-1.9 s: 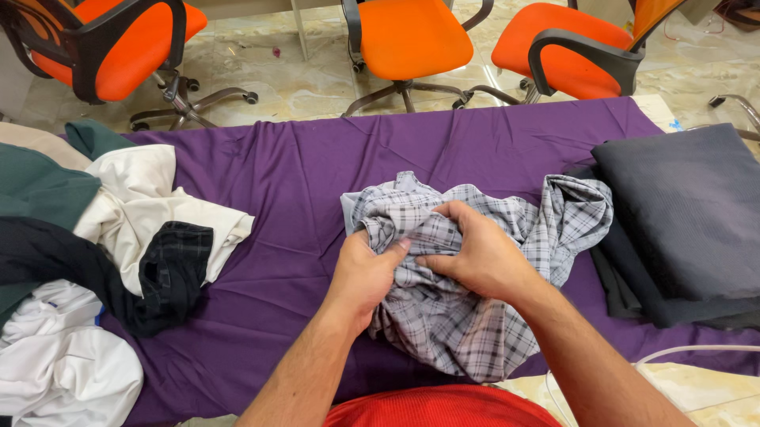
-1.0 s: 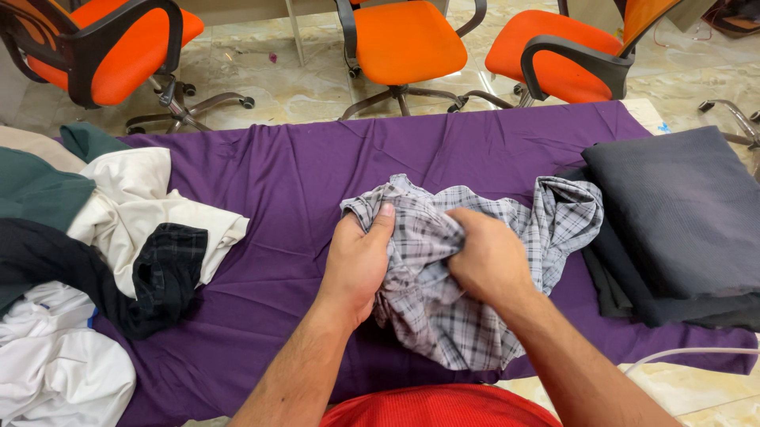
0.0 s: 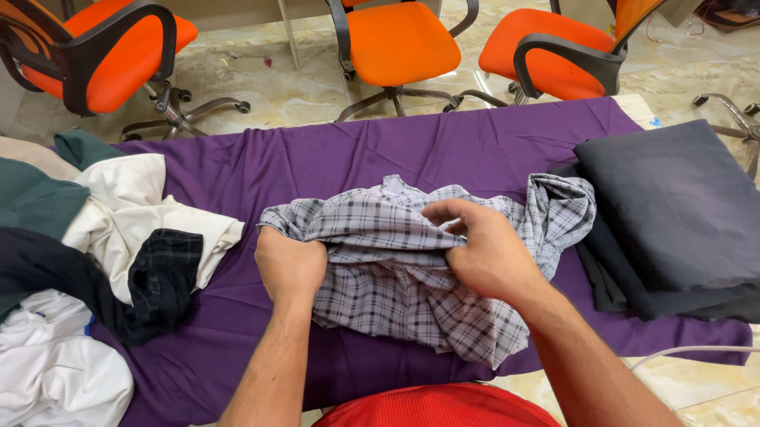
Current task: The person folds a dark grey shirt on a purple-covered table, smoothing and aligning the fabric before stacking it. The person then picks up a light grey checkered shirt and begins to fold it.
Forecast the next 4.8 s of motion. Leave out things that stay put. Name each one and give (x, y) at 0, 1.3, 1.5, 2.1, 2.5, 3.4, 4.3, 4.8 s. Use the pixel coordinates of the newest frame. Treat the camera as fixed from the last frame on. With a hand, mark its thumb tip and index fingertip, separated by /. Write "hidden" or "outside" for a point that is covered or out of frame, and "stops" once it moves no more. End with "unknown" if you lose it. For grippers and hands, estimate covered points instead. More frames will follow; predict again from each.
light grey checkered shirt: (427, 263) (481, 246) (468, 256) (479, 260) (423, 280) (451, 263) (437, 271) (432, 269)
left hand: (312, 233)/(299, 226) (367, 248)/(353, 230) (373, 235)/(367, 222) (379, 246)/(377, 227) (349, 253)/(356, 213) (412, 250)/(417, 212) (377, 254)/(377, 254) (392, 255)/(379, 254)
right hand: (459, 251)/(426, 212) (384, 291)/(394, 272) (389, 279)/(376, 259) (396, 269)/(397, 259) (410, 245)/(407, 244) (411, 235)/(408, 234) (413, 260)/(401, 238) (436, 248)/(436, 251)

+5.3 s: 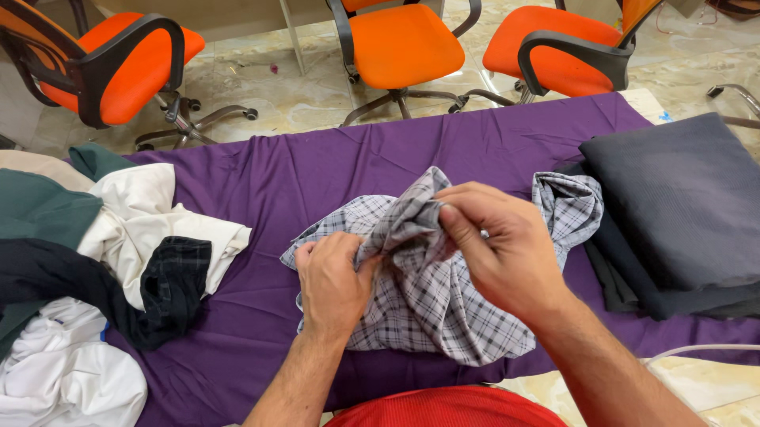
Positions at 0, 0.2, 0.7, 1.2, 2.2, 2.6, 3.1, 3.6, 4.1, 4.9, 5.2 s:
light grey checkered shirt: (437, 273) (437, 268) (436, 272) (435, 291) (436, 272) (455, 290) (463, 293) (446, 287) (434, 279) (433, 274) (449, 270)
left hand: (374, 256)/(364, 242) (369, 257)/(358, 248) (356, 334)/(334, 280) (416, 263)/(408, 237) (348, 185)/(349, 221) (438, 251)/(434, 240) (458, 269)/(448, 268) (421, 277)/(411, 277) (363, 249)/(364, 247) (375, 222)/(376, 215) (403, 233)/(404, 210)
right hand: (441, 211)/(435, 214) (472, 189)/(455, 192) (448, 204)/(442, 205) (426, 260)/(416, 246) (443, 229)/(442, 217) (429, 242)/(424, 241) (437, 222)/(434, 247) (422, 247)/(415, 270) (430, 261)/(428, 259) (455, 241)/(438, 199) (404, 255)/(400, 228)

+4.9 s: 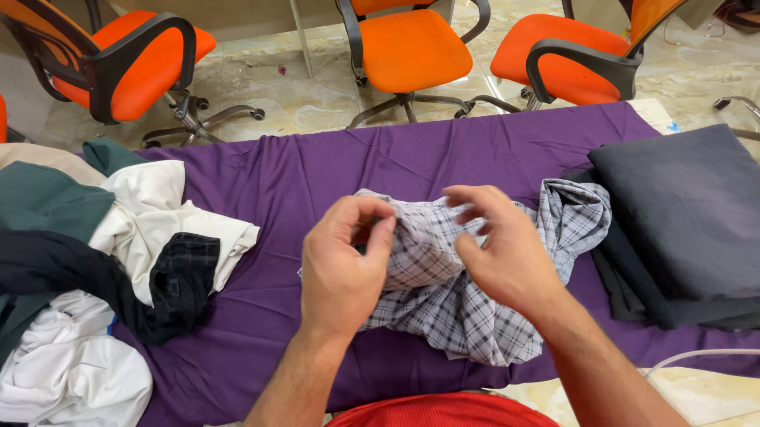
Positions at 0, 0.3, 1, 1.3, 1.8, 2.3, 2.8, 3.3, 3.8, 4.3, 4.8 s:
light grey checkered shirt: (445, 273) (461, 270) (450, 273) (443, 279) (435, 278) (455, 271) (463, 270) (449, 287) (440, 285) (448, 275) (443, 282)
left hand: (389, 220)/(390, 212) (417, 231)/(418, 208) (399, 248)/(398, 224) (410, 264)/(404, 263) (395, 261)/(400, 257) (350, 220)/(348, 225) (374, 225)/(376, 221) (371, 227)/(371, 227) (422, 256)/(412, 255) (403, 255)/(400, 227) (418, 261)/(406, 243)
right hand: (466, 241)/(450, 199) (416, 253)/(412, 226) (425, 251)/(412, 230) (422, 250)/(415, 237) (444, 274)/(413, 225) (501, 231)/(489, 220) (426, 278)/(423, 216) (429, 259)/(421, 258) (429, 229)/(416, 252) (444, 222)/(421, 235) (432, 228)/(424, 256)

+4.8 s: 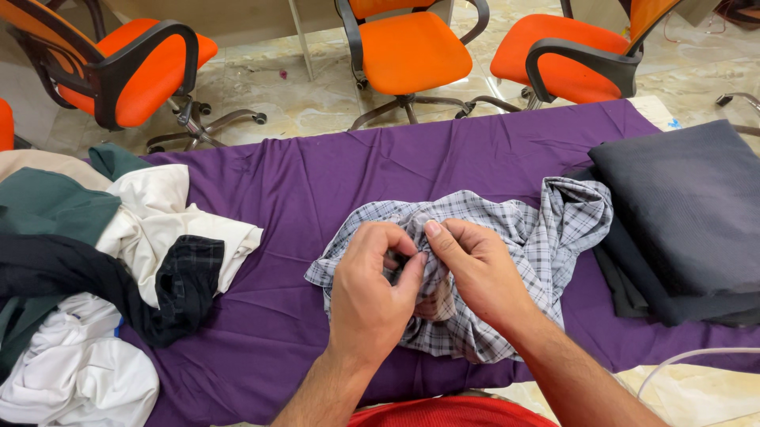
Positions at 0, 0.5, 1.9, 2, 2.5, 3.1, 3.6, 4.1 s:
light grey checkered shirt: (444, 280) (445, 291) (442, 262) (441, 264) (440, 264) (458, 258) (439, 282) (440, 279)
left hand: (419, 259)/(406, 242) (404, 278)/(402, 281) (411, 241)/(390, 252) (401, 236)/(390, 246) (412, 247)/(407, 243) (370, 226)/(371, 233) (403, 238)/(401, 239) (427, 250)/(420, 255)
right hand: (432, 227)/(425, 255) (415, 250)/(425, 283) (429, 275)/(417, 256) (433, 262)/(418, 248) (420, 271)/(410, 261) (398, 269)/(406, 252) (421, 254)/(407, 250) (439, 248)/(433, 252)

